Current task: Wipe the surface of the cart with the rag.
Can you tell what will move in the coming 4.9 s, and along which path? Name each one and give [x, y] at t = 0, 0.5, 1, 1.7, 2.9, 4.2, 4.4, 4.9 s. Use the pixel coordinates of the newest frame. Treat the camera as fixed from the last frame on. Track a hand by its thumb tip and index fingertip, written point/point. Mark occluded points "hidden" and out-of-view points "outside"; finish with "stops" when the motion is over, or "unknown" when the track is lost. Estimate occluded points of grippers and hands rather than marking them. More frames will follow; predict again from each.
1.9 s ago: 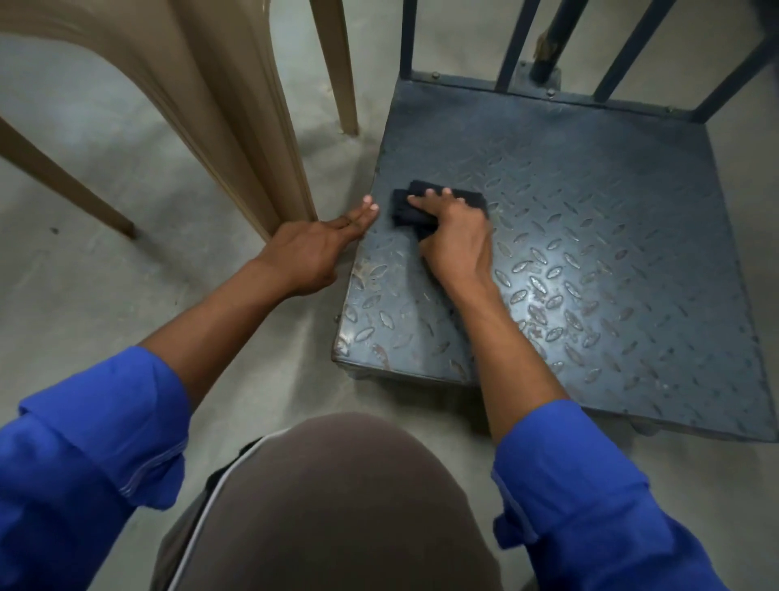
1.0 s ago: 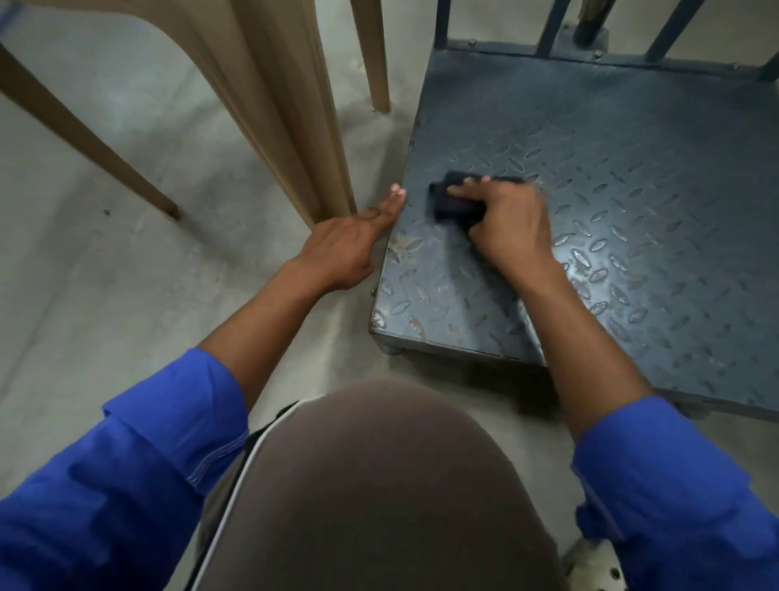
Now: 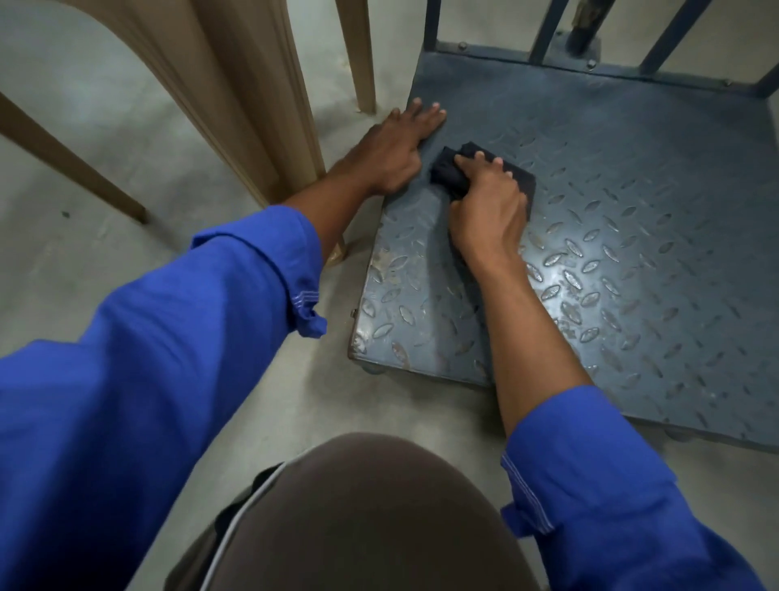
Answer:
black rag: [481, 179] [488, 215] [431, 278] [412, 296] [587, 370] [457, 344] [569, 369] [437, 355]
left hand: [406, 153]/[439, 110] [427, 131]/[439, 98] [430, 131]/[436, 101] [416, 175]/[412, 145] [475, 310]/[462, 260] [435, 294]/[443, 275] [440, 305]/[452, 292] [375, 316]/[389, 294]
right hand: [469, 193]/[464, 148] [477, 250]/[471, 190] [470, 287]/[424, 235] [408, 332]/[385, 273] [572, 410]/[568, 350] [425, 373]/[440, 334] [529, 368]/[551, 340] [443, 372]/[428, 328]

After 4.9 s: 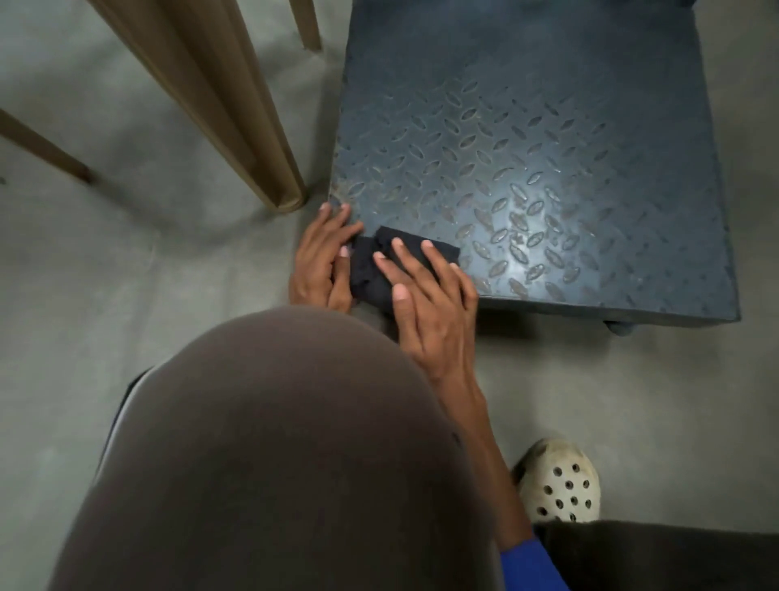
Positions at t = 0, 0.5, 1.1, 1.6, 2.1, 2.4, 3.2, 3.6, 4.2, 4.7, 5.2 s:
black rag: [399, 268] [442, 266] [542, 279] [607, 281] [698, 271] [687, 261] [694, 253] [688, 235] [693, 146] [676, 27] [673, 26]
left hand: [339, 243]/[351, 222] [370, 209]/[371, 171] [455, 250]/[446, 208] [540, 295]/[552, 237] [580, 306]/[649, 275] [646, 316]/[693, 276] [653, 314]/[681, 256] [688, 266]/[676, 192] [643, 116]/[635, 72] [647, 84]/[639, 42] [649, 62]/[646, 23]
right hand: [405, 281]/[389, 245] [435, 284]/[436, 249] [525, 292]/[537, 260] [593, 293]/[601, 267] [691, 272]/[729, 259] [704, 197]/[733, 178] [713, 223]/[732, 193] [714, 199]/[719, 220] [702, 142]/[707, 164] [683, 22]/[707, 24] [682, 19]/[707, 4]

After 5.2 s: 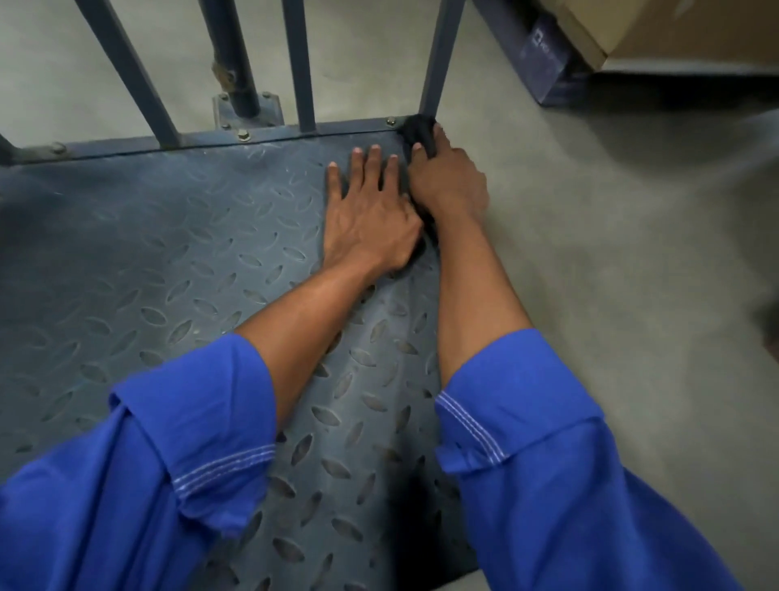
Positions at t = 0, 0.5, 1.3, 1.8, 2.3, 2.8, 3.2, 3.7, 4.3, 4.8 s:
black rag: [420, 144] [500, 292] [284, 580] outside outside outside outside outside outside outside
left hand: [403, 191]/[387, 150] [420, 332]/[404, 269] outside/[157, 496] [36, 461]/[12, 370] [17, 499]/outside outside outside outside outside outside
right hand: [422, 139]/[442, 118] [503, 286]/[513, 291] outside/[289, 544] outside outside outside outside outside/[81, 579] [52, 517]/[71, 438] [59, 497]/[84, 429]

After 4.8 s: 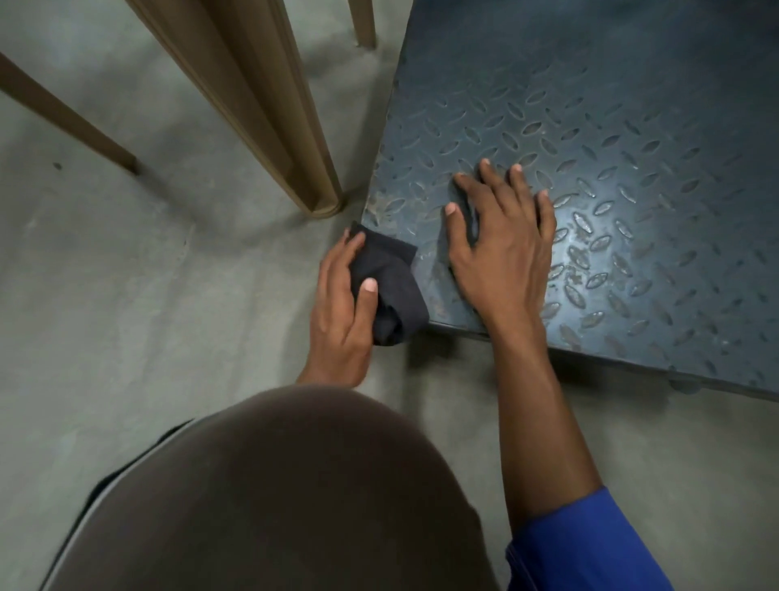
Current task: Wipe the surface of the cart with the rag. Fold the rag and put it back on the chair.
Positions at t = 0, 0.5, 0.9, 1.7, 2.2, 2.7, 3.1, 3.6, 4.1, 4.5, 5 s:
black rag: [386, 286] [386, 276] [375, 278] [406, 192] [413, 137] [429, 89] [444, 19] [446, 11] [569, 151] [595, 137] [523, 214]
left hand: [370, 274]/[360, 232] [371, 246]/[356, 202] [347, 240]/[347, 217] [415, 154]/[382, 113] [413, 97]/[391, 63] [420, 43]/[406, 12] outside outside [542, 65]/[555, 62] [558, 83]/[568, 99] [516, 152]/[497, 114]
right hand: [461, 200]/[469, 170] [457, 196]/[467, 158] [457, 197]/[468, 162] [457, 189]/[469, 152] [456, 123]/[464, 90] [466, 93]/[455, 41] [464, 89]/[475, 25] [481, 52]/[492, 17] [585, 115]/[593, 96] [651, 104]/[643, 86] [555, 213]/[584, 176]

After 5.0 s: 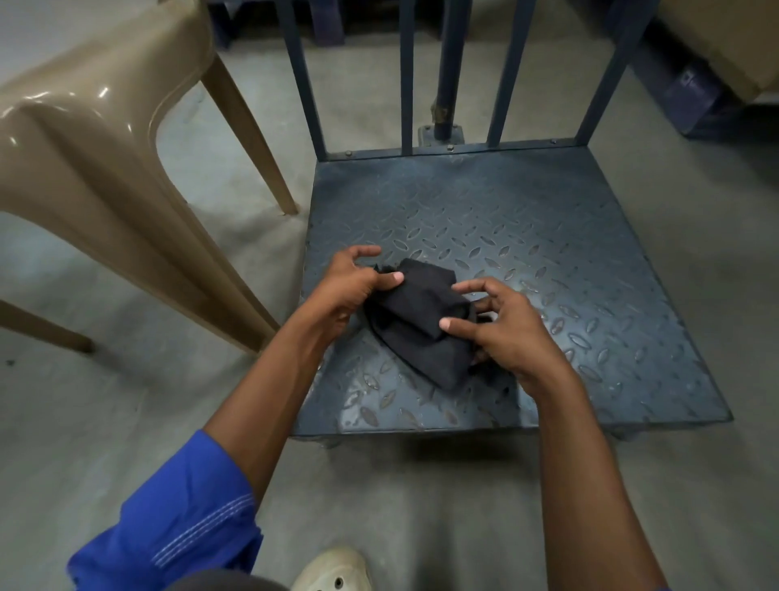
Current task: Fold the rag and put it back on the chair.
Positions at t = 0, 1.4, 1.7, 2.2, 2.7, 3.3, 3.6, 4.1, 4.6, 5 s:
black rag: [421, 320] [433, 297] [421, 289] [416, 329] [411, 329] [412, 314] [413, 294] [422, 59] hidden hidden
left hand: [403, 276]/[384, 252] [423, 263]/[424, 273] [406, 242]/[420, 236] [402, 319]/[393, 277] [403, 341]/[362, 313] [392, 341]/[385, 320] [378, 330]/[372, 289] [309, 172]/[360, 126] unknown
right hand: [440, 317]/[452, 285] [442, 257]/[464, 238] [446, 258]/[472, 231] [431, 317]/[443, 281] [417, 284]/[459, 250] [423, 277]/[420, 258] [425, 259]/[427, 240] outside unknown

